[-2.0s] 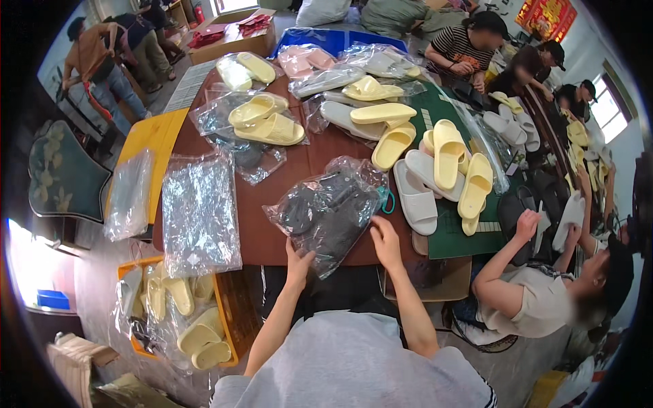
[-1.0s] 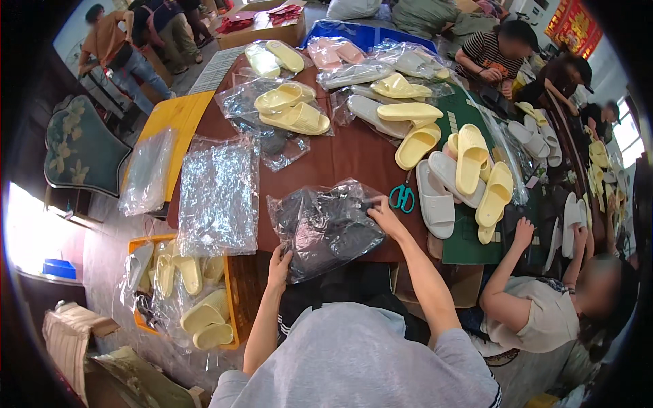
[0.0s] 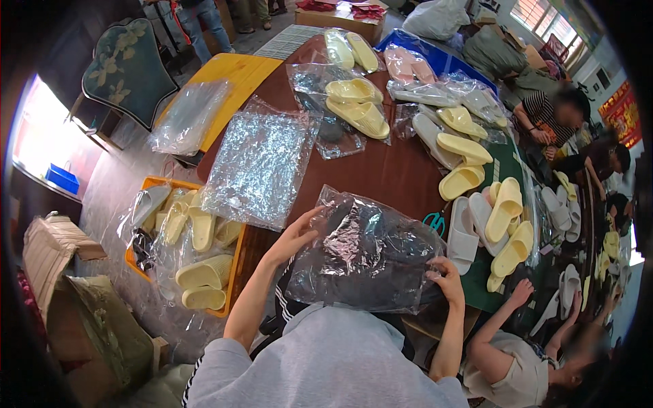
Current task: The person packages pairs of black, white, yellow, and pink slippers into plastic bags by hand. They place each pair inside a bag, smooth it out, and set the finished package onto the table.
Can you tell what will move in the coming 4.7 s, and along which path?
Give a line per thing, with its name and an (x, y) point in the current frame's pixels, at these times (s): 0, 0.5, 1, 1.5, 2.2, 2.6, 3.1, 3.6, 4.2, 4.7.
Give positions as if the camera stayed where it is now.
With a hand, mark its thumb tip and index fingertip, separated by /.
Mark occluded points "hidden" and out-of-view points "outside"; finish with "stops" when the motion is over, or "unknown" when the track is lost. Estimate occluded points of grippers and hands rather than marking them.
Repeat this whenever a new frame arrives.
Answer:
black slippers pair: (372, 255) (496, 206) (522, 195) stops
clear plastic bag: (362, 252) (263, 152) (258, 157) (255, 162) stops
light grey slippers pair: (433, 138) (433, 138) (433, 138) (433, 138) (433, 138) (428, 117) (410, 182) (351, 232) (349, 223) (346, 223)
clear plastic bag: (420, 131) (420, 131) (420, 131) (420, 131) (420, 131) (423, 117) (408, 184) (354, 228) stops
left hand: (316, 234)/(321, 208) (212, 180)/(204, 165) (232, 198)/(214, 190) (271, 182)/(259, 163) (344, 201)/(343, 180) (346, 201)/(345, 181) (331, 190)/(345, 188) (303, 230)/(304, 221) (307, 208)/(305, 200) (309, 210)/(306, 199)
right hand: (427, 275)/(431, 266) (504, 248)/(510, 245) (491, 228)/(501, 223) (415, 232)/(423, 216) (412, 163)/(413, 149) (431, 137)/(436, 128) (453, 183)/(466, 168) (408, 217)/(423, 201) (407, 240)/(395, 233) (395, 235)/(401, 218)

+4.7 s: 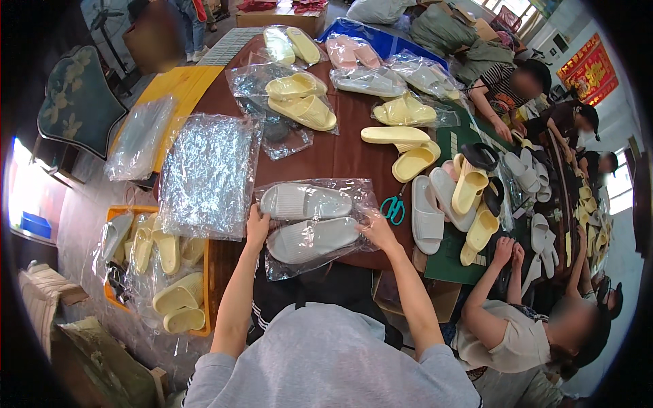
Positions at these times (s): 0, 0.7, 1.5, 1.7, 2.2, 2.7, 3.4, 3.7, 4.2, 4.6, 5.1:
light grey slippers pair: (309, 220) (314, 226) (311, 225) (310, 227) (324, 226) (430, 204) (449, 190) hidden hidden hidden hidden
clear plastic bag: (314, 224) (318, 229) (317, 229) (317, 228) (329, 227) (323, 206) (206, 162) (211, 171) stops
yellow slippers pair: (301, 100) (301, 100) (301, 100) (301, 100) (301, 100) (301, 100) (301, 100) (301, 100) (301, 100) (307, 102) (365, 129)
clear plastic bag: (292, 98) (292, 98) (292, 98) (292, 98) (292, 98) (292, 98) (292, 98) (292, 98) (292, 98) (299, 97) (356, 119)
left hand: (271, 213)/(267, 202) (271, 213)/(269, 204) (271, 213)/(271, 204) (270, 213)/(270, 202) (280, 212)/(282, 206) (234, 193)/(216, 177) (165, 194)/(154, 190) (177, 209)/(159, 205) (249, 188)/(232, 167) (256, 189)/(240, 172) (282, 202)/(267, 179)
right hand: (361, 226)/(364, 208) (348, 242)/(351, 226) (348, 237)/(359, 212) (344, 235)/(361, 205) (358, 231)/(364, 210) (455, 237)/(461, 231) (447, 205)/(450, 195) (382, 212)/(380, 202) (301, 137)/(294, 124) (285, 111)/(286, 96) (374, 96)/(372, 96)

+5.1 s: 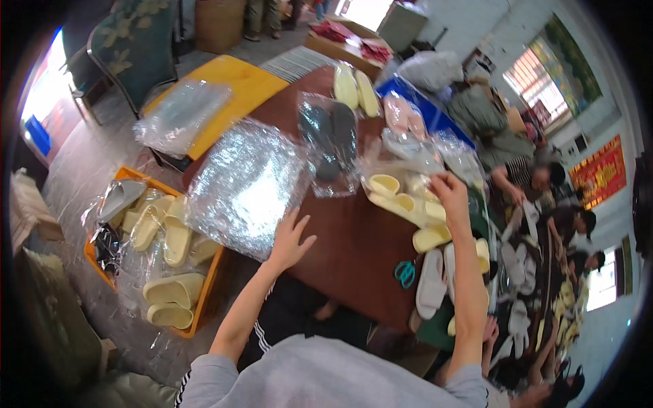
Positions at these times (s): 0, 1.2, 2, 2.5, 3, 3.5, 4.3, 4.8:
yellow slippers pair: (408, 200) (333, 242) (330, 272) (381, 291) (413, 302) (486, 270) (482, 267) (482, 267)
clear plastic bag: (404, 189) (344, 239) (346, 270) (352, 266) (342, 241) (256, 169) (258, 183) (260, 184)
black slippers pair: (329, 138) (329, 138) (329, 138) (329, 138) (329, 138) (329, 138) (329, 138) (374, 211)
clear plastic bag: (329, 145) (329, 145) (329, 145) (329, 145) (329, 145) (329, 145) (329, 145) (373, 212)
left hand: (314, 240)/(307, 215) (304, 264)/(304, 263) (293, 273)/(294, 271) (288, 267)/(292, 237) (292, 226)/(304, 199) (224, 203)/(202, 185) (276, 221)/(267, 195) (271, 219)/(260, 198)
right hand: (434, 179)/(431, 177) (394, 257)/(391, 251) (346, 297)/(351, 273) (399, 322)/(397, 306) (428, 333)/(428, 318) (484, 284)/(492, 284) (350, 190)/(348, 186) (417, 256)/(413, 256)

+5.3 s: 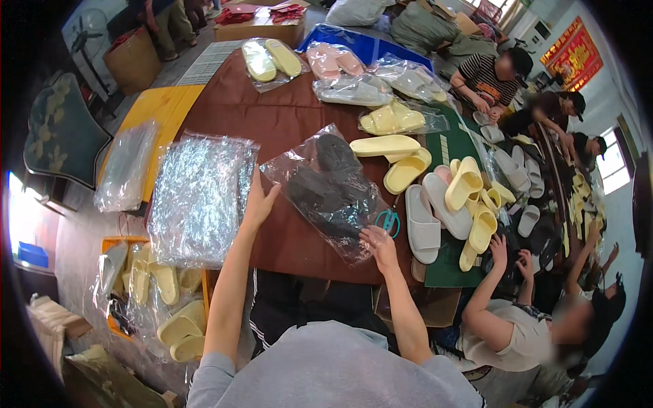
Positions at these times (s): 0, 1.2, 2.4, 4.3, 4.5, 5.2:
black slippers pair: (333, 192) (363, 240) (495, 147) (454, 153) stops
clear plastic bag: (329, 194) (335, 253) (206, 175) (208, 192) stops
left hand: (278, 188)/(256, 166) (248, 240)/(244, 227) (150, 234)/(133, 229) (213, 217)/(191, 207) (256, 196)/(249, 181) (308, 195)/(302, 173)
right hand: (371, 234)/(371, 225) (405, 275)/(406, 267) (496, 185)/(494, 179) (293, 162)/(293, 151) (360, 153)/(361, 146) (418, 118)/(435, 119)

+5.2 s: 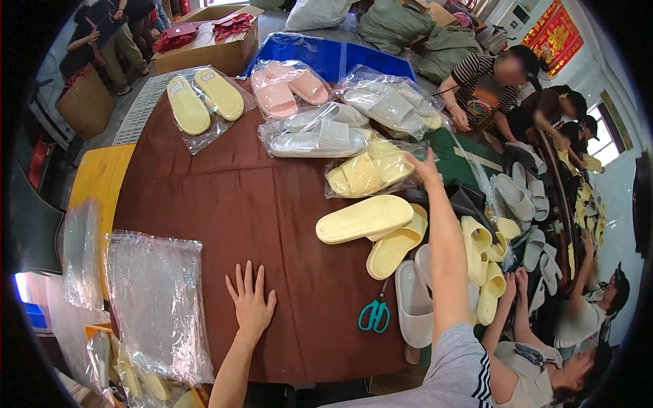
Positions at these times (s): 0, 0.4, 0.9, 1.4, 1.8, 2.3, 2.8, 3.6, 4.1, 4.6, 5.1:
bagged yellow slippers: (372, 170) (294, 199) (262, 223) stops
single yellow slipper: (364, 219) (364, 219) (431, 188) (466, 180) stops
bagged grey and yellow slipper pairs: (390, 103) (390, 103) (390, 103) (390, 103) (382, 109) (355, 163) (377, 231) (325, 360) stops
bagged pink slippers: (289, 88) (289, 88) (289, 88) (289, 88) (289, 88) (289, 88) (289, 88) (289, 88) (284, 105) (301, 175) (301, 175)
yellow slippers pair: (204, 99) (204, 99) (204, 99) (204, 99) (204, 99) (204, 99) (204, 99) (204, 99) (204, 99) (204, 99) (188, 124)
clear plastic bag: (206, 106) (206, 106) (206, 106) (206, 106) (206, 106) (206, 106) (206, 106) (206, 106) (206, 106) (206, 106) (186, 125)
left hand: (272, 293)/(260, 268) (276, 290)/(265, 266) (274, 289)/(262, 266) (273, 293)/(259, 269) (277, 296)/(263, 271) (249, 288)/(226, 275) (246, 279)/(231, 266) (248, 297)/(231, 273) (250, 291)/(234, 269) stops
right hand: (405, 154)/(426, 147) (334, 207)/(337, 171) (427, 193)/(422, 181) (421, 119)/(440, 136) (397, 131)/(400, 130) (383, 201)/(383, 182) (393, 285)/(397, 258) (284, 133)/(282, 129) (299, 113)/(303, 114) (217, 163)/(214, 153) (209, 124)/(210, 127)

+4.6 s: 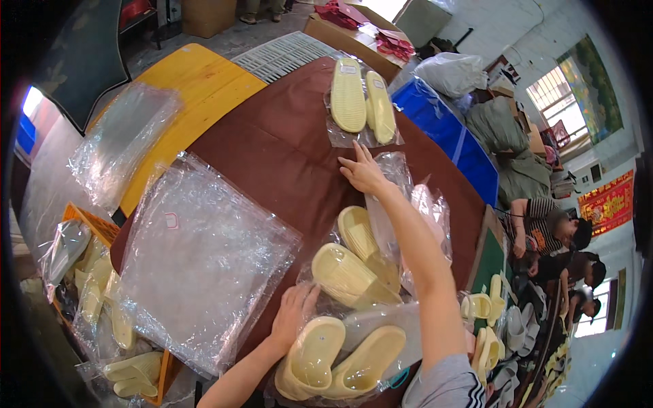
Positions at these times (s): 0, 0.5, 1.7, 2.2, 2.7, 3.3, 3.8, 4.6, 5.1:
yellow slippers pair: (362, 100) (361, 122) (385, 399) (367, 391) outside (336, 407) outside outside outside
clear plastic bag: (361, 107) (361, 122) (374, 407) (353, 400) outside outside outside outside (325, 401)
left hand: (317, 312)/(318, 285) (317, 310)/(316, 283) outside (277, 393)/(289, 376) (261, 394)/(257, 365) (259, 382)/(256, 357) (251, 368)/(255, 350) (252, 342)/(256, 344) (224, 359)/(219, 329)
right hand: (341, 169)/(340, 157) (405, 153)/(392, 150) outside (373, 378)/(388, 363) outside/(398, 404) (380, 395)/(380, 378) (356, 407)/(367, 387) outside outside

